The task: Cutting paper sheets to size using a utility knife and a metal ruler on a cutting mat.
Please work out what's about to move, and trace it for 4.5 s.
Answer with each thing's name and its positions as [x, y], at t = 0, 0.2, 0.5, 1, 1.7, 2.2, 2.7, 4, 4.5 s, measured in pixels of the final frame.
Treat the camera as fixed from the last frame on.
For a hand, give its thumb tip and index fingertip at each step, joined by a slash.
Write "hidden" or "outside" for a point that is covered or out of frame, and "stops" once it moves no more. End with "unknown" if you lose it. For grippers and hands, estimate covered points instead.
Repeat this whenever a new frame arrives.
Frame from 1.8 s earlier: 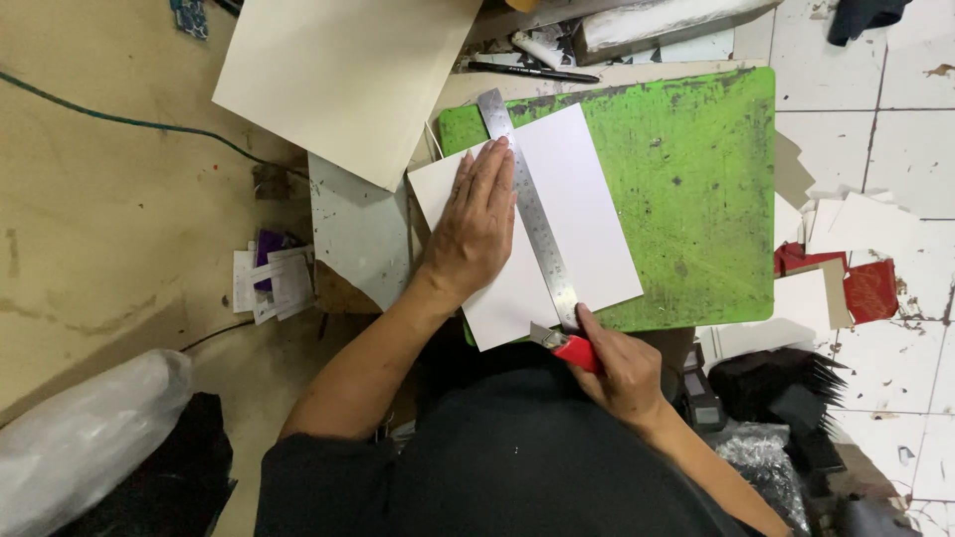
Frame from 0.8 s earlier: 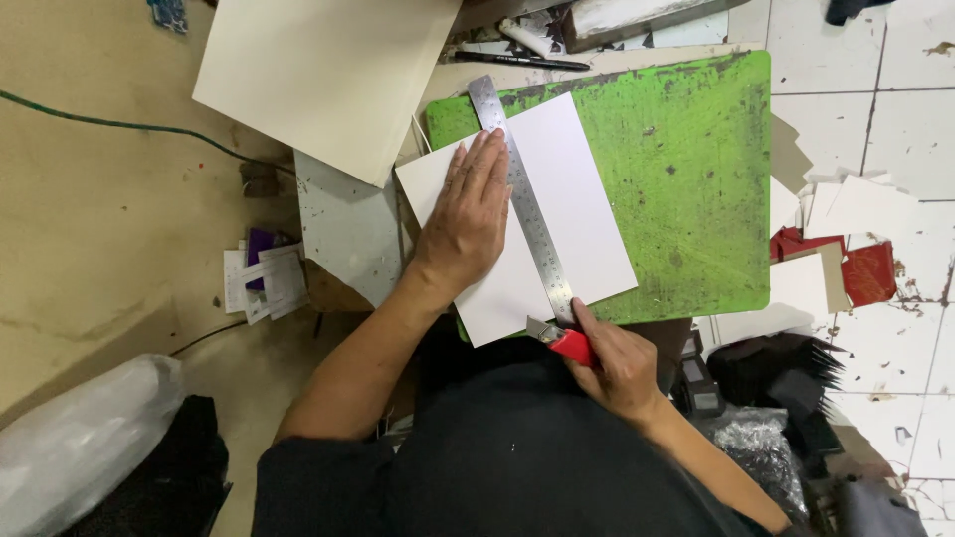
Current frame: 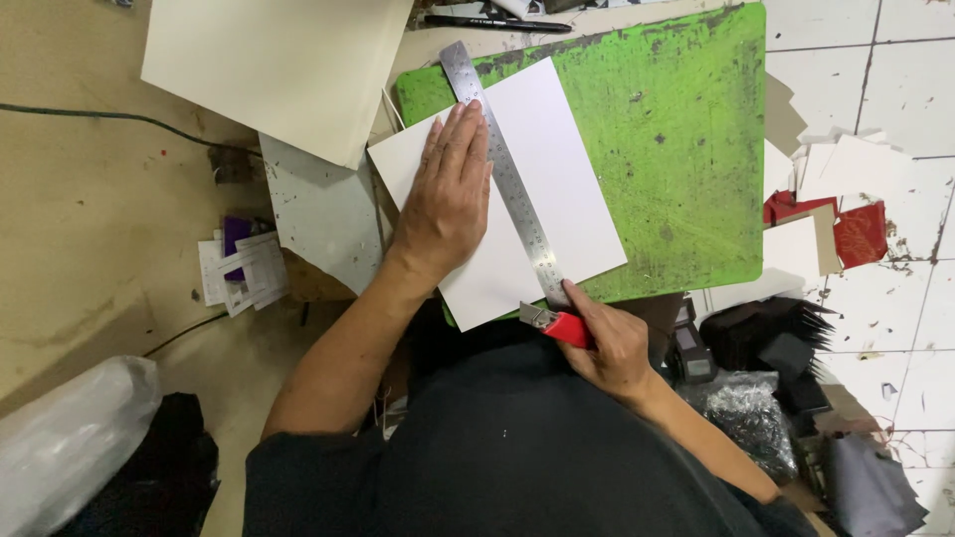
metal ruler: [509, 182] [509, 181] [508, 184] [507, 185] [508, 187] [508, 183] [508, 183] [510, 203] [509, 197]
red utility knife: [569, 330] [567, 329] [564, 328] [563, 327] [562, 326] [566, 330] [566, 329] [510, 147] [523, 186]
stack of white paper sheets: [498, 195] [498, 195] [498, 197] [498, 198] [497, 200] [497, 197] [498, 197] [455, 217] [458, 220]
left hand: [489, 163]/[485, 123] [489, 163]/[485, 122] [488, 165]/[484, 123] [487, 167]/[484, 124] [487, 165]/[484, 122] [487, 164]/[486, 123] [490, 165]/[485, 124] [523, 256]/[482, 138] [522, 244]/[483, 140]
right hand: [555, 329]/[563, 285] [554, 328]/[562, 285] [554, 328]/[559, 287] [553, 331]/[559, 288] [553, 331]/[559, 288] [551, 332]/[557, 286] [558, 330]/[566, 287] [524, 189]/[514, 120] [525, 256]/[525, 172]

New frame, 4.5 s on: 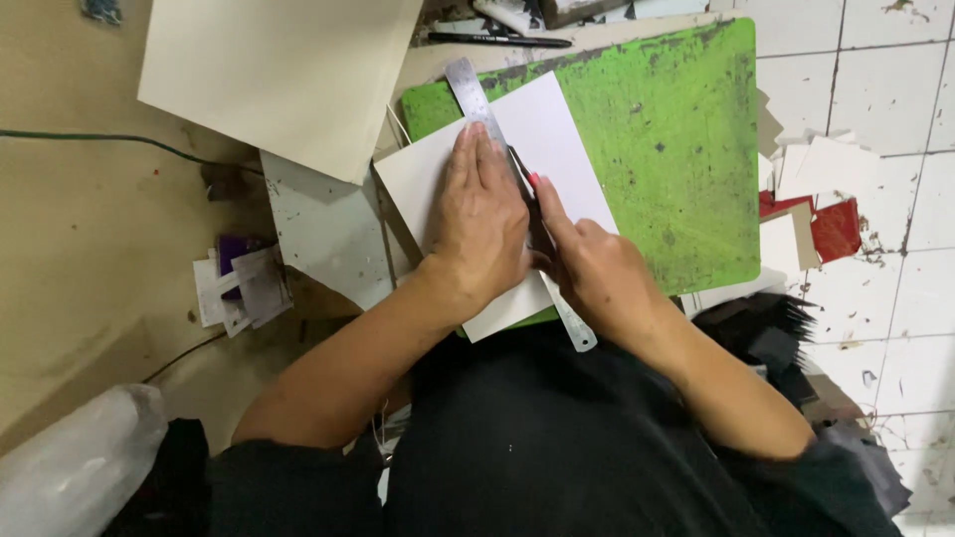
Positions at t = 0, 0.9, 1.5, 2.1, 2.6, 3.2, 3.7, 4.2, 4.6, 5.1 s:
red utility knife: [539, 194] [593, 228] [515, 151] [601, 344] [531, 176] [517, 161] [600, 341] [595, 233] [562, 212] [513, 150]
left hand: [535, 250]/[496, 150] [551, 266]/[499, 151] [546, 269]/[494, 155] [551, 264]/[497, 147] [544, 263]/[495, 153] [546, 268]/[496, 153] [549, 265]/[496, 149] [546, 268]/[494, 161] [547, 270]/[493, 157] [537, 266]/[492, 154]
right hand: [542, 262]/[540, 180] [613, 297]/[603, 217] [542, 202]/[511, 134] [635, 420]/[610, 343] [558, 218]/[533, 158] [541, 215]/[512, 146] [639, 416]/[607, 342] [607, 285]/[589, 239] [578, 265]/[566, 197] [533, 205]/[514, 132]

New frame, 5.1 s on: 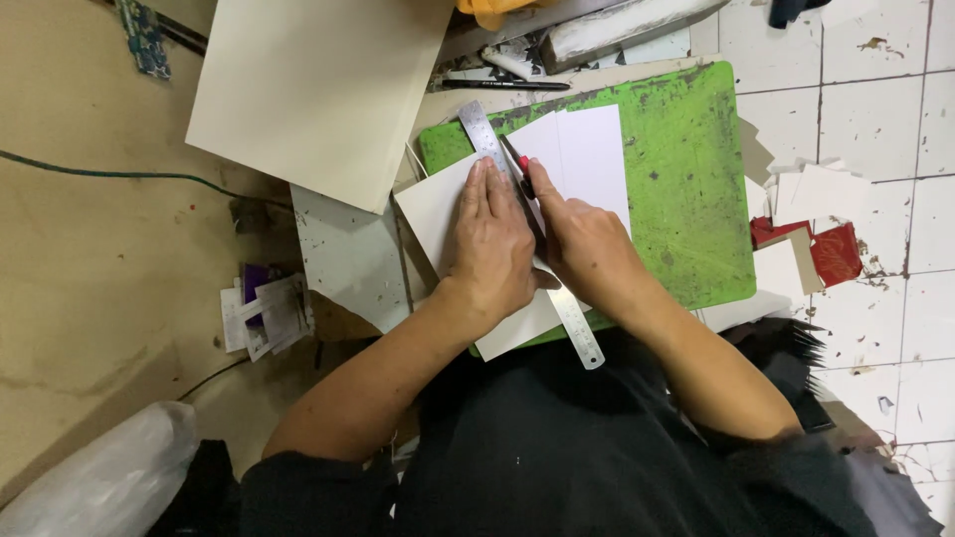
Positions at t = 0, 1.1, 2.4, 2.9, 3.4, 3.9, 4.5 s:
red utility knife: [528, 176] [593, 249] [629, 299] [522, 175] [608, 351] [557, 216] [559, 256]
right hand: [547, 226]/[528, 161] [621, 313]/[605, 239] [662, 378]/[645, 297] [552, 218]/[521, 166] [640, 425]/[614, 352] [587, 267]/[559, 200] [589, 310]/[559, 241]

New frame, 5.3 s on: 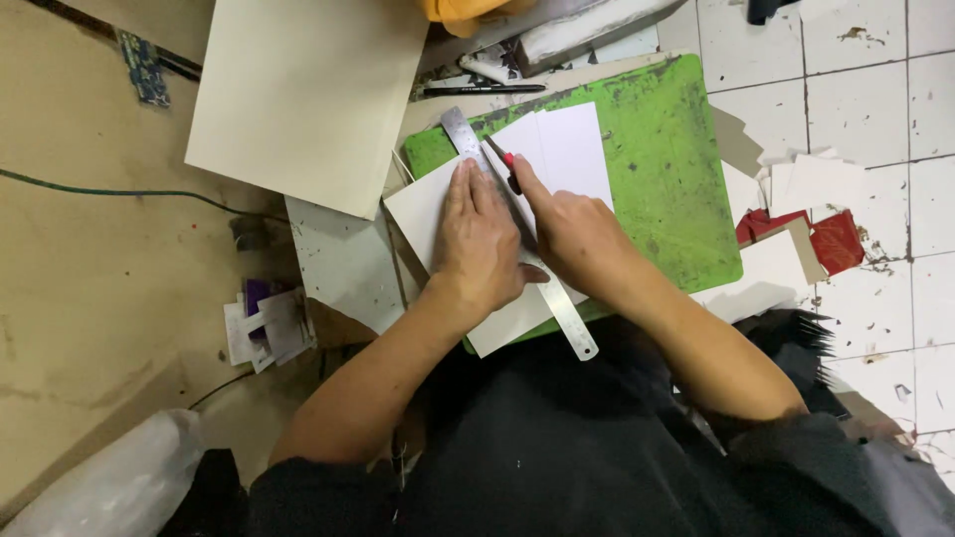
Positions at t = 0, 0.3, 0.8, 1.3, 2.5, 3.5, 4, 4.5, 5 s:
red utility knife: [513, 172] [506, 173] [603, 345] [508, 165] [593, 173] [526, 184] [524, 211] [634, 157] [654, 183]
bunch of white paper strips: [563, 179] [563, 179] [563, 179] [563, 179] [552, 203] [561, 193] [561, 193] [561, 193] [551, 203]
left hand: [548, 283]/[492, 183] [552, 281]/[491, 181] [546, 278]/[488, 178] [548, 281]/[492, 185] [550, 280]/[491, 180] [543, 281]/[490, 180] [533, 269]/[485, 182] [547, 284]/[487, 181] [551, 285]/[490, 183]
right hand: [543, 218]/[512, 159] [535, 221]/[504, 165] [639, 408]/[610, 339] [536, 210]/[508, 155] [564, 227]/[592, 205] [543, 219]/[529, 160] [534, 267]/[523, 200] [627, 194]/[643, 154] [557, 242]/[587, 200]

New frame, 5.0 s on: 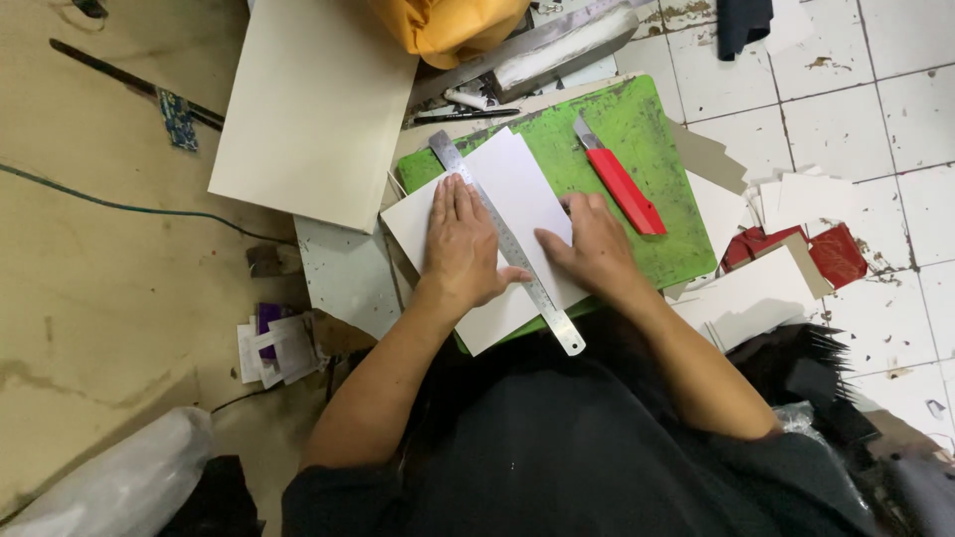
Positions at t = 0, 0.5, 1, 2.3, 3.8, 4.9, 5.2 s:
metal ruler: [507, 243] [512, 236] [525, 241] [570, 216] [565, 225] stops
stack of white paper sheets: [461, 263] [470, 258] [494, 264] [459, 253] [528, 255] [527, 265] [527, 264]
bunch of white paper strips: [533, 212] [566, 204] [771, 340] hidden hidden hidden hidden
left hand: [533, 280]/[472, 191] [538, 284]/[478, 190] [548, 276]/[487, 190] [406, 260]/[395, 248] [532, 253]/[475, 216] [577, 305]/[486, 201] [576, 304]/[487, 199]
right hand: [538, 243]/[563, 205] [608, 242]/[604, 223] [772, 346]/[781, 349] [619, 328]/[610, 321] [567, 269]/[548, 249] stops

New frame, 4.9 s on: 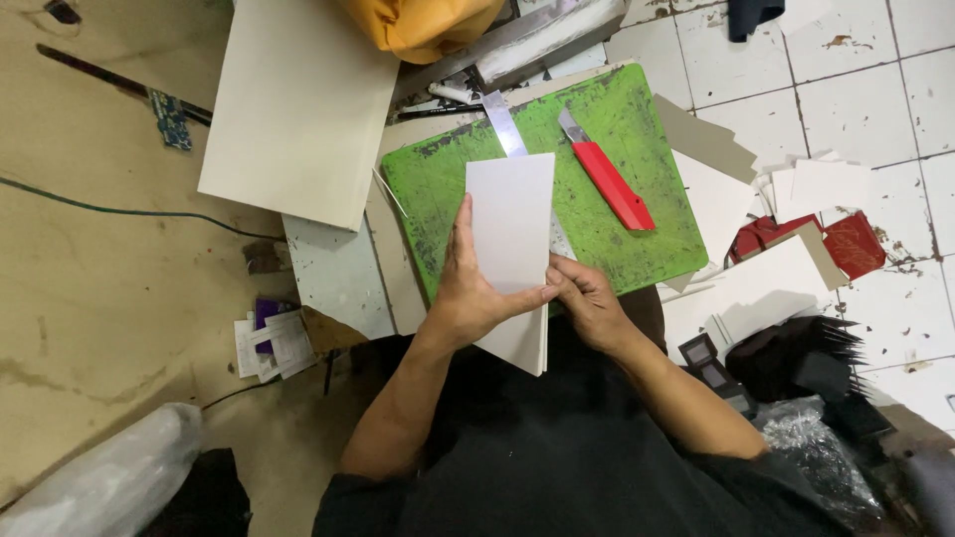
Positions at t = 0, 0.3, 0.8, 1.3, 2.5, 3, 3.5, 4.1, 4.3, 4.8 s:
stack of white paper sheets: [507, 260] [506, 259] [505, 259] [511, 252] [501, 252] [519, 237] [505, 211] [504, 195] stops
single white paper sheet: hidden hidden hidden [563, 273] outside hidden hidden hidden hidden hidden
left hand: [555, 301]/[464, 195] [553, 300]/[466, 193] [552, 298]/[469, 195] [556, 287]/[462, 191] [460, 235]/[453, 234] [469, 222]/[470, 215] [411, 220]/[401, 206] [243, 153]/[186, 156] [261, 162]/[202, 160] [256, 161]/[209, 170]
right hand: [549, 268]/[524, 250] [551, 267]/[527, 248] [547, 266]/[522, 246] [531, 281]/[526, 228] [944, 224]/outside [776, 221]/[784, 203] [543, 213]/[548, 156] [528, 204]/[541, 143] [528, 208]/[542, 146] [534, 199]/[552, 144]

